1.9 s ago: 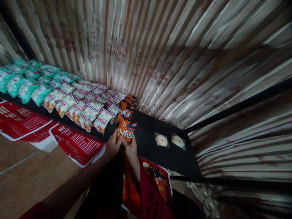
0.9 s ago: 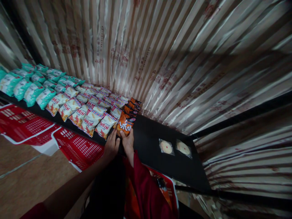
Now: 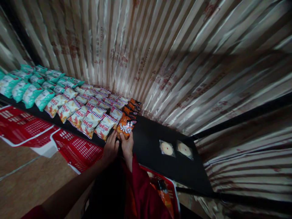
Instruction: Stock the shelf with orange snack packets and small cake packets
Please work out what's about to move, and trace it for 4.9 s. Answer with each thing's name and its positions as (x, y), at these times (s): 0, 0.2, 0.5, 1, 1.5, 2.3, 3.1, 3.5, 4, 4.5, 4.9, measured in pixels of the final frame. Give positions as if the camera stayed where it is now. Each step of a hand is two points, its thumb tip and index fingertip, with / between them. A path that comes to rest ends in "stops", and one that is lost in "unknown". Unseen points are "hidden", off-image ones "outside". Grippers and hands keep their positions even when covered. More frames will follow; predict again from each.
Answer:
left hand: (116, 140)/(117, 132) (117, 141)/(118, 132) (119, 145)/(123, 135) (121, 141)/(128, 135) (121, 142)/(128, 136) (121, 143)/(126, 138) (121, 142)/(125, 139) (121, 142)/(124, 139) (121, 143)/(126, 136) (118, 145)/(124, 138) (89, 144)/(90, 134)
right hand: (121, 133)/(125, 130) (122, 133)/(126, 131) (123, 134)/(127, 131) (135, 123)/(135, 118) (118, 111)/(119, 112) (118, 108)/(118, 109) (112, 110)/(112, 111) (113, 110)/(113, 108) (127, 130)/(124, 127) (129, 155)/(124, 150) (107, 150)/(104, 138)

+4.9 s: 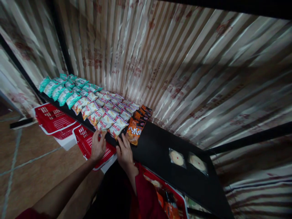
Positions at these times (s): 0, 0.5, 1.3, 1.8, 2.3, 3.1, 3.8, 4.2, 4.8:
left hand: (104, 140)/(106, 131) (108, 134)/(109, 126) (111, 125)/(110, 116) unknown
right hand: (119, 147)/(117, 137) (116, 142)/(116, 132) (117, 142)/(117, 132) (117, 140)/(117, 132) (132, 144)/(134, 136) (131, 139)/(136, 135) (141, 148)/(144, 142) (140, 141)/(138, 135) (143, 136)/(138, 131)

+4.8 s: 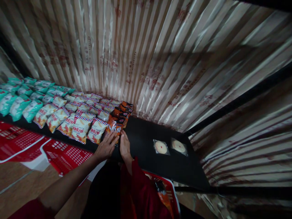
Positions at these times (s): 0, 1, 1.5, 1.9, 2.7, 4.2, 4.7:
right hand: (123, 135)/(119, 130) (125, 133)/(120, 131) (129, 127)/(123, 127) (129, 126)/(122, 126) (124, 128)/(123, 126) (116, 137)/(117, 134) (117, 134)/(117, 133)

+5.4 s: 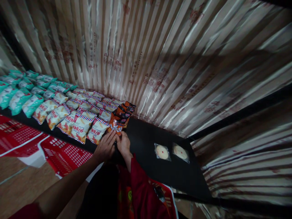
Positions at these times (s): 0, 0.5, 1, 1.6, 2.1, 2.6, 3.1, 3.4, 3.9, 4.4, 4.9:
small orange snack packet: (162, 206) (162, 206) (162, 206) (162, 206) (162, 206) (162, 206) (160, 210) (146, 204) (134, 199) (135, 204) (133, 201)
left hand: (113, 145)/(118, 135) (113, 145)/(118, 135) (113, 145)/(118, 135) (114, 149)/(119, 139) (139, 204)/(145, 190) outside/(141, 211) outside/(141, 211) (139, 213)/(140, 210) unknown
right hand: (118, 136)/(119, 135) (118, 136)/(118, 136) (118, 137)/(118, 135) (125, 152)/(122, 147) (154, 193)/(149, 185) (156, 217)/(164, 204) (166, 218)/(169, 203) (152, 218)/(151, 201) (135, 215)/(136, 201) (137, 212)/(142, 202) (135, 213)/(141, 202)

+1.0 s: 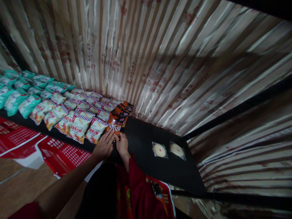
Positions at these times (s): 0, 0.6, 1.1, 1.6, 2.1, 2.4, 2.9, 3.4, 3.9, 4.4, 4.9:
small orange snack packet: (159, 203) (159, 203) (159, 203) (159, 203) (158, 206) (144, 201) (133, 196) (134, 201) (132, 199) (132, 202) (131, 204)
left hand: (111, 144)/(116, 134) (113, 148)/(118, 138) (137, 201)/(144, 188) outside/(140, 208) outside/(139, 208) (138, 210)/(138, 208) unknown
right hand: (117, 136)/(116, 135) (123, 151)/(120, 147) (152, 190)/(147, 183) (154, 213)/(162, 200) (164, 214)/(166, 199) (150, 214)/(149, 197) (134, 212)/(134, 199) (135, 209)/(141, 199) (134, 210)/(139, 199) (130, 213)/(135, 198) outside/(136, 203)

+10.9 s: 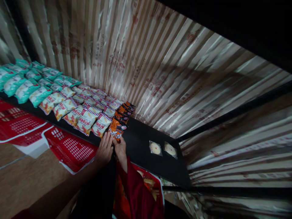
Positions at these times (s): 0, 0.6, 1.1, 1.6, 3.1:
left hand: (111, 147)/(112, 136) (116, 142)/(113, 131) (118, 139)/(113, 129) (118, 139)/(114, 129) (118, 139)/(115, 129)
right hand: (113, 139)/(115, 134) (113, 141)/(115, 134) (125, 134)/(122, 132) (128, 122)/(128, 120) (129, 121)/(127, 120)

